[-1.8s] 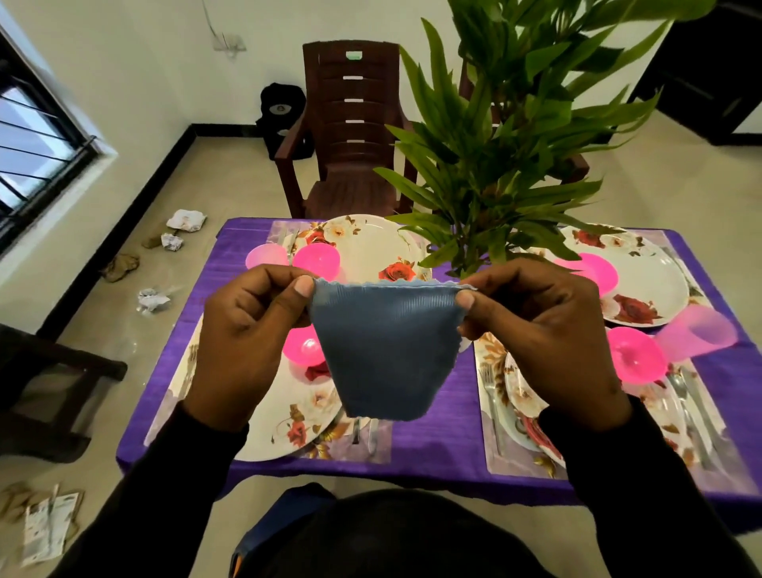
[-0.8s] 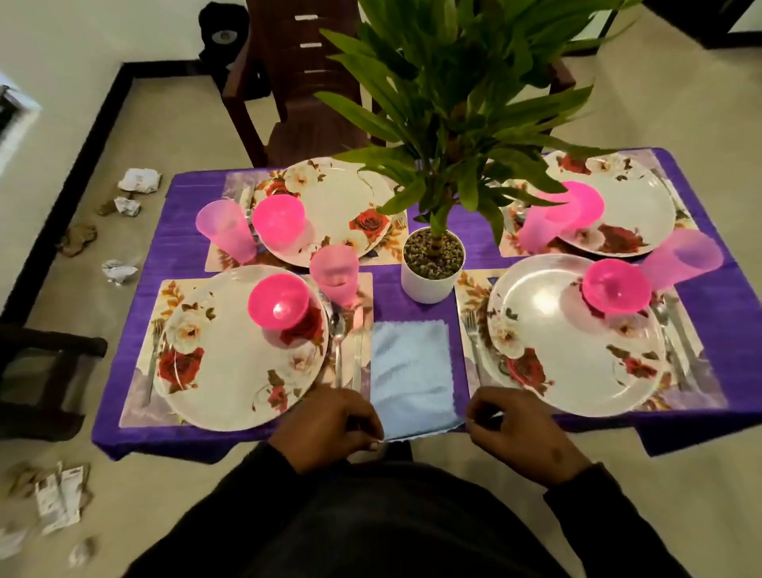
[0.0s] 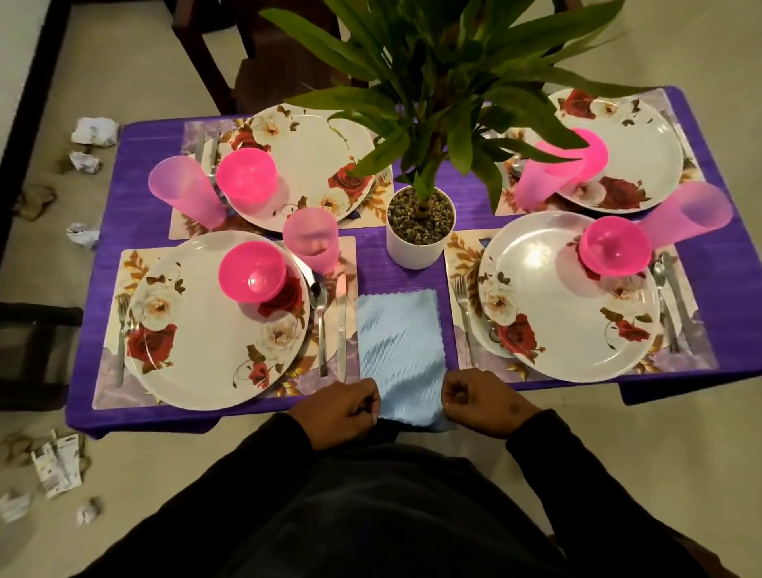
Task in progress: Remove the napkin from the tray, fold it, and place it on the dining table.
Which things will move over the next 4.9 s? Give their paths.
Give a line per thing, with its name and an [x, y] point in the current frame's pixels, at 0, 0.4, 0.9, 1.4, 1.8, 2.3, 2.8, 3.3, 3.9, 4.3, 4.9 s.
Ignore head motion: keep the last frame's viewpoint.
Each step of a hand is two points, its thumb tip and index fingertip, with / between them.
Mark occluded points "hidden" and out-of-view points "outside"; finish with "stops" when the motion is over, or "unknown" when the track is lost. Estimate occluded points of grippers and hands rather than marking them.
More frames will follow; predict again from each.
light blue napkin: [401, 358] [403, 362] [404, 370] [403, 357] [404, 353] [403, 350] [405, 341] [401, 314] [399, 334] stops
left hand: [375, 417]/[373, 414] [381, 429]/[380, 429] [377, 434]/[377, 434] [380, 396]/[376, 392] [364, 294]/[360, 283] [362, 293]/[365, 291] [365, 269]/[364, 271] [380, 238]/[367, 247] [365, 369]/[352, 364] [363, 377]/[357, 380] [363, 357]/[354, 355]
right hand: [445, 407]/[451, 408] [436, 297]/[440, 300] [439, 291]/[437, 294] [438, 285]/[434, 288] [431, 288]/[432, 285] [431, 299]/[429, 293] [439, 278]/[439, 270] [439, 250]/[442, 245] [442, 368]/[439, 365] [441, 371]/[439, 368] [433, 363]/[437, 348]

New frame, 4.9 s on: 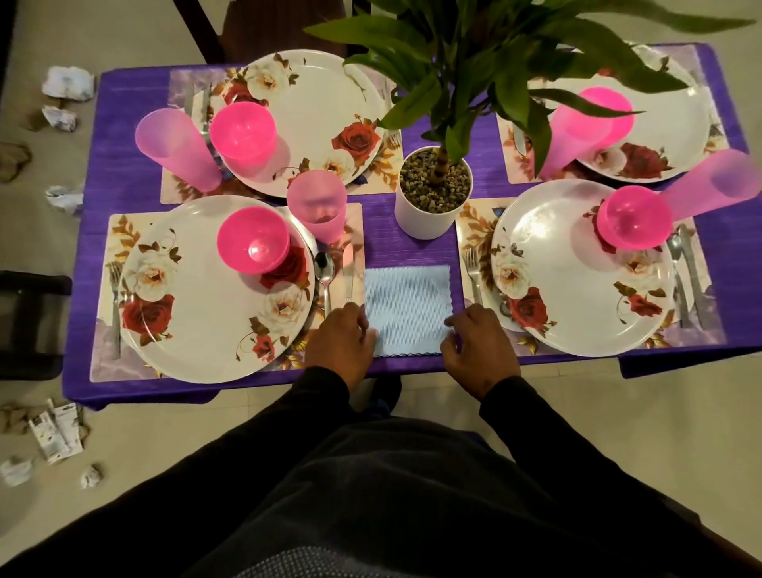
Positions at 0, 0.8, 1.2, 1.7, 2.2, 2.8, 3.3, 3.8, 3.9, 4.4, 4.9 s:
light blue napkin: [408, 311] [410, 311] [411, 312] [414, 295] stops
green napkin: hidden hidden hidden hidden hidden hidden [392, 567] [392, 567] [392, 567] outside outside
left hand: [372, 331]/[363, 328] [373, 286]/[377, 264] [361, 272]/[365, 267] [366, 250]/[371, 247] [368, 250]/[373, 242] [424, 343]/[423, 342] [415, 501]/[414, 492] outside [373, 575]/[378, 568] [362, 539]/[358, 538] [372, 545]/[370, 542]
right hand: [444, 337]/[447, 321] [438, 277]/[442, 253] [448, 259]/[448, 258] [453, 239]/[455, 247] [454, 242]/[455, 237] [436, 324]/[436, 324] [431, 495]/[430, 489] outside outside [370, 535]/[378, 523] [393, 546]/[384, 550]

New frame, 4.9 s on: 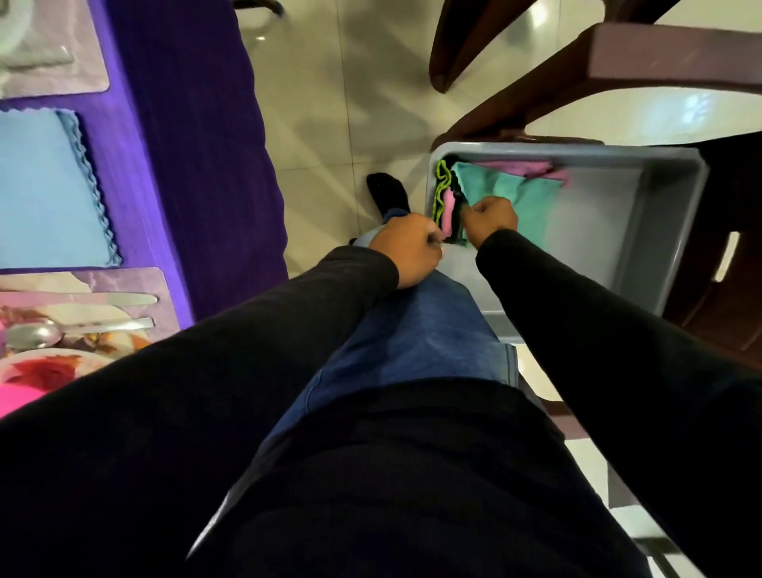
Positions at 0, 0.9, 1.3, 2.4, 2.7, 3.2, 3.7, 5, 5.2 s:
green napkin: [514, 197] [325, 189] [20, 271] hidden hidden hidden hidden hidden hidden
left hand: [436, 248]/[439, 248] [312, 200]/[331, 212] outside unknown
right hand: [463, 209]/[466, 221] [335, 211]/[313, 181] [41, 292]/outside unknown

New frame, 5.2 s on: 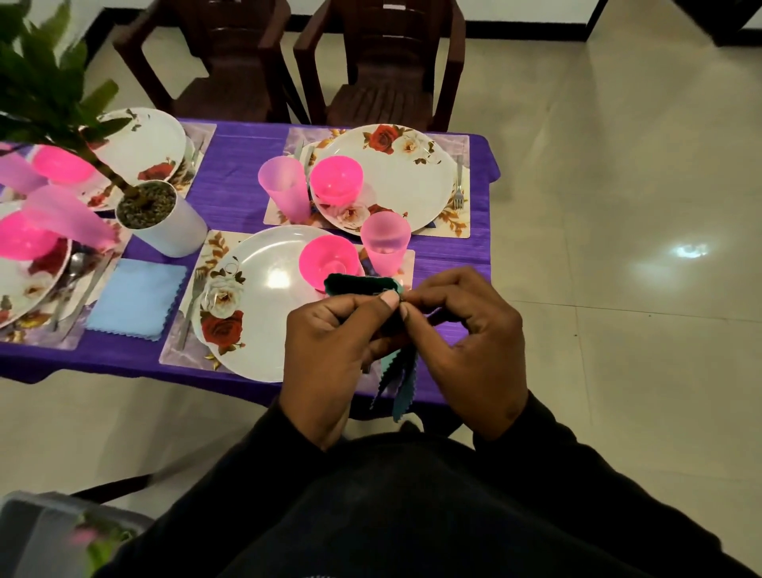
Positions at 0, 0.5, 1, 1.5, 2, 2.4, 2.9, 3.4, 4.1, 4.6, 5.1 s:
green napkin: [387, 316] [402, 338] [409, 313] [419, 261] [445, 299] [486, 335] [444, 329] [443, 310] stops
left hand: [386, 297]/[404, 298] [366, 321]/[355, 299] [343, 270]/[330, 258] [364, 217]/[345, 180] [391, 268]/[380, 255] [419, 310]/[402, 308] [423, 258]/[424, 270] [438, 243]/[429, 253] [438, 384]/[434, 370] [464, 394]/[454, 381] [464, 385]/[456, 386]
right hand: [405, 304]/[405, 295] [420, 307]/[424, 299] [484, 251]/[490, 237] [502, 226]/[512, 209] [528, 264]/[532, 249] [549, 305]/[546, 298] [500, 270]/[500, 269] [494, 251]/[492, 250] [482, 284]/[478, 275] [476, 384]/[482, 394] [472, 385]/[478, 392]

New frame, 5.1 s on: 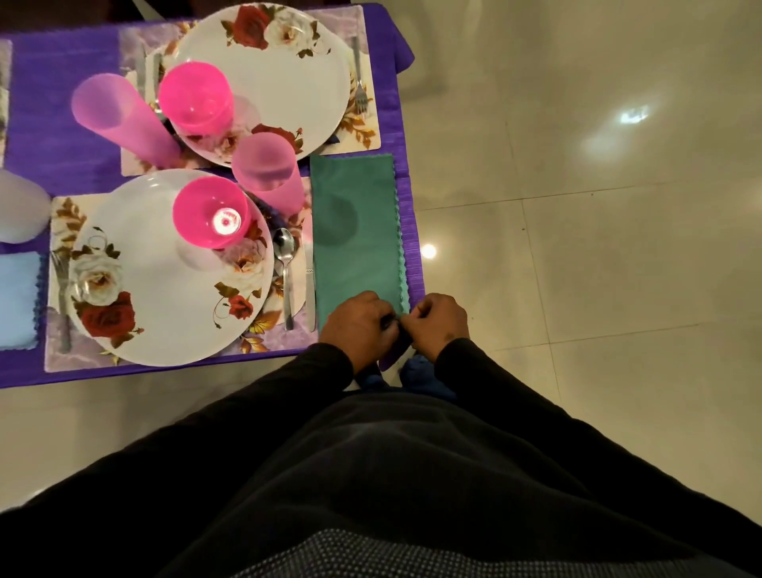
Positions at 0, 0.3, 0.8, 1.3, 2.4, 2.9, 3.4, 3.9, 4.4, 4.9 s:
green napkin: [357, 238] [356, 236] [358, 238] [357, 236] [353, 231] [352, 234] [353, 229] [355, 226] [361, 229] [360, 181]
left hand: [394, 320]/[388, 322] [394, 321]/[391, 315] [403, 322]/[403, 318] [404, 319]/[400, 312] [382, 302]/[384, 295] [372, 296]/[372, 289] [382, 291]/[373, 282] [388, 287]/[378, 280] [358, 298]/[347, 295] [288, 117]/[276, 101]
right hand: [404, 317]/[410, 324] [406, 319]/[412, 311] [407, 321]/[404, 321] [407, 324]/[413, 313] [390, 307]/[393, 296] [390, 301]/[389, 294] [390, 298]/[390, 294] [397, 295]/[396, 290] [411, 264]/[401, 259] [457, 121]/[454, 103]

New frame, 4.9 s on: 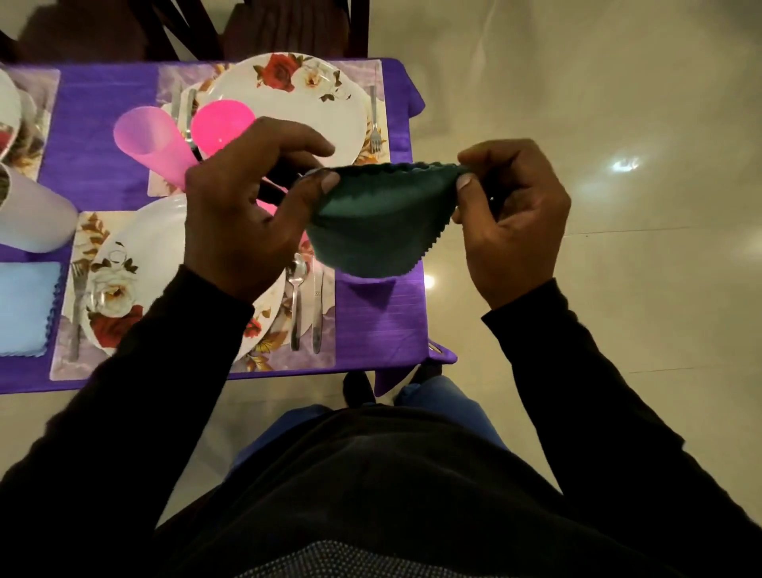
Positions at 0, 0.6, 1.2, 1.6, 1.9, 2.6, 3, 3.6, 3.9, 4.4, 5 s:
green napkin: [381, 218] [388, 206] [395, 207] [381, 203] [373, 222] [400, 160] [362, 261] [364, 284] [368, 270] [375, 264] [372, 263]
left hand: [324, 161]/[314, 147] [311, 170]/[321, 157] [313, 161]/[292, 156] [292, 127]/[292, 116] [292, 160]/[292, 154] [328, 123]/[326, 116] [324, 323]/[325, 315] [323, 312]/[324, 308] [333, 245]/[331, 249] [345, 234]/[337, 231] [328, 241]/[329, 247]
right hand: [469, 171]/[468, 157] [472, 156]/[474, 140] [482, 143]/[476, 120] [475, 148]/[472, 122] [472, 172]/[454, 154] [488, 106]/[481, 105] [426, 300]/[419, 297] [417, 330]/[411, 328] [418, 254]/[416, 254] [411, 233]/[411, 236] [406, 228]/[406, 228]

